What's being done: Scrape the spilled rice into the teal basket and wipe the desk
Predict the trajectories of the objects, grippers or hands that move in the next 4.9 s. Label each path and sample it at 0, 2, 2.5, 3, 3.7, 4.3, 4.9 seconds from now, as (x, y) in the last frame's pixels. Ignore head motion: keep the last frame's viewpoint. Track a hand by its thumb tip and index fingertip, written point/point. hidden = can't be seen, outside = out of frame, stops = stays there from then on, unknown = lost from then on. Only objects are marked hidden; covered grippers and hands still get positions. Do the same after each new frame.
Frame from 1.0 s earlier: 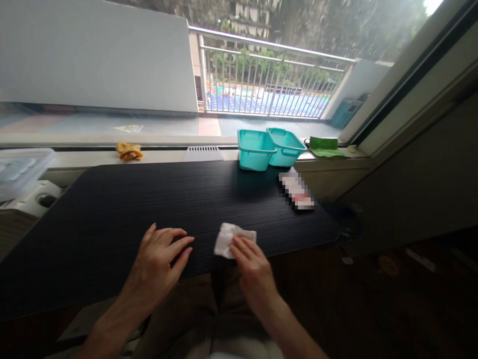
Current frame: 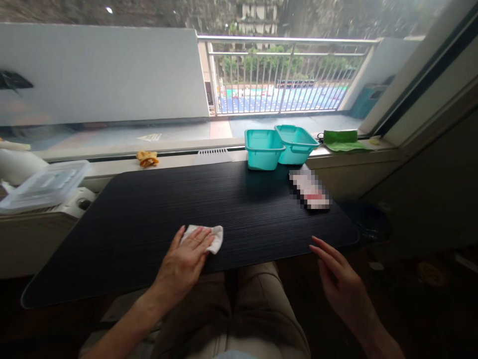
white wipe: (205, 238) (80, 244) (93, 228) (225, 190) (224, 201) (213, 162) (213, 161)
yellow cloth: (148, 159) (148, 159) (148, 159) (148, 159) (148, 159) (145, 158) (177, 153)
left hand: (209, 251)/(221, 238) (90, 249)/(86, 238) (111, 229)/(103, 221) (222, 187)/(225, 186) (217, 192)/(218, 193) (153, 159)/(151, 158) unknown

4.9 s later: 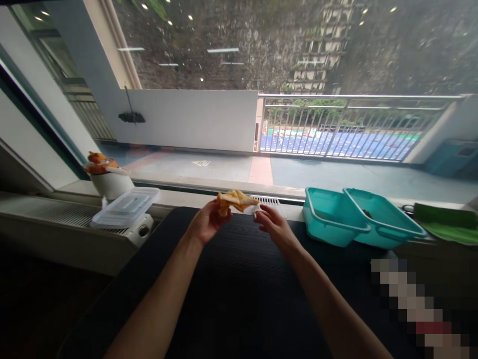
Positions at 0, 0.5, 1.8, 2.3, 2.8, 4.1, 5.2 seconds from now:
yellow cloth: (235, 201) (264, 284) (267, 285) (287, 302) (284, 297) outside outside
right hand: (256, 216)/(256, 206) (280, 272)/(267, 274) (301, 300)/(278, 325) (326, 320)/(321, 315) (303, 291)/(297, 261) outside outside/(409, 353)

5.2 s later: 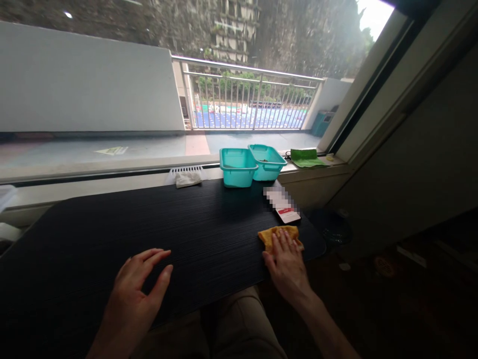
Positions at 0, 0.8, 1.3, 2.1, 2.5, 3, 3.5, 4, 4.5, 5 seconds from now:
yellow cloth: (279, 238) (250, 219) (248, 211) (241, 202) (228, 200) (210, 194) (217, 208) (226, 224) (221, 224) (224, 244)
left hand: (171, 265)/(170, 253) (176, 248)/(178, 238) (183, 241)/(185, 232) (234, 166)/(232, 168) (205, 168)/(201, 168) (168, 219)/(166, 211) (171, 226)/(171, 220) (219, 234)/(223, 232) (212, 240)/(219, 229) (215, 267)/(225, 249)
right hand: (269, 244)/(275, 229) (238, 230)/(242, 214) (233, 220)/(241, 205) (230, 213)/(236, 200) (214, 212)/(220, 199) (197, 201)/(206, 188) (208, 221)/(211, 205) (233, 237)/(227, 226) (232, 242)/(225, 231) (235, 256)/(226, 246)

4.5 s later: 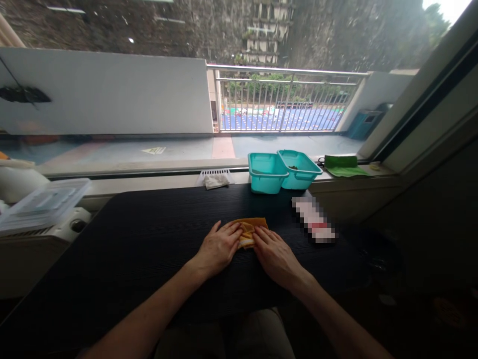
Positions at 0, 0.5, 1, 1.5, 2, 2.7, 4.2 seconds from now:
yellow cloth: (248, 232) (251, 255) (251, 296) (253, 267) (253, 223) (239, 207) (219, 289)
left hand: (238, 247)/(246, 237) (241, 277)/(252, 260) (239, 315)/(253, 289) (247, 280)/(249, 265) (250, 244)/(255, 231) (236, 211)/(236, 203) (206, 310)/(221, 285)
right hand: (259, 254)/(251, 240) (262, 270)/(253, 257) (268, 308)/(253, 289) (264, 282)/(254, 267) (255, 249)/(251, 233) (239, 216)/(236, 204) (223, 323)/(218, 289)

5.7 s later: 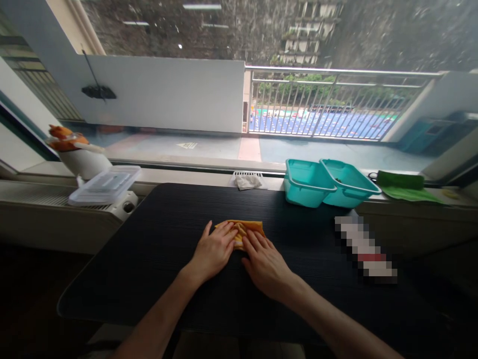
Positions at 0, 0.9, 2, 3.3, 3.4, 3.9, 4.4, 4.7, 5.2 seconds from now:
yellow cloth: (240, 233) (243, 190) (229, 255) (209, 237) (213, 212) (217, 191) (216, 196) (216, 201) (202, 242)
left hand: (235, 232)/(240, 225) (242, 200)/(241, 193) (217, 261)/(229, 249) (204, 231)/(211, 226) (210, 223)/(212, 216) (215, 201)/(214, 194) (213, 207)/(214, 200) (213, 212)/(215, 206) (188, 265)/(200, 254)
right hand: (243, 248)/(240, 229) (239, 204)/(242, 196) (234, 278)/(229, 253) (211, 252)/(209, 233) (212, 237)/(211, 220) (215, 206)/(215, 199) (217, 212)/(218, 202) (217, 217)/(215, 209) (202, 284)/(203, 256)

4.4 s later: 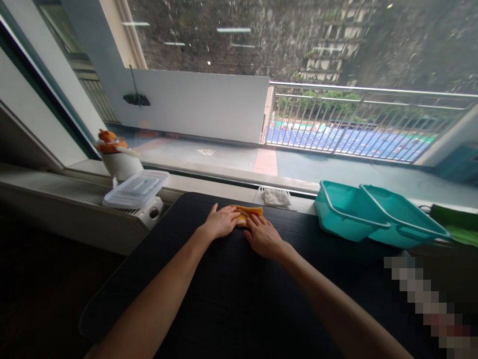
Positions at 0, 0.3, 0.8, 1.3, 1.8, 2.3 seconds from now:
yellow cloth: (243, 215) (244, 222) (230, 271) (214, 320) (208, 352) (235, 339)
left hand: (239, 227)/(240, 219) (240, 234)/(241, 226) (215, 298)/(226, 284) (197, 347)/(212, 319) (195, 355)/(213, 326) outside/(229, 336)
right hand: (245, 235)/(244, 222) (245, 241)/(242, 230) (230, 328)/(230, 288) outside/(212, 329) outside/(205, 341) outside/(230, 349)

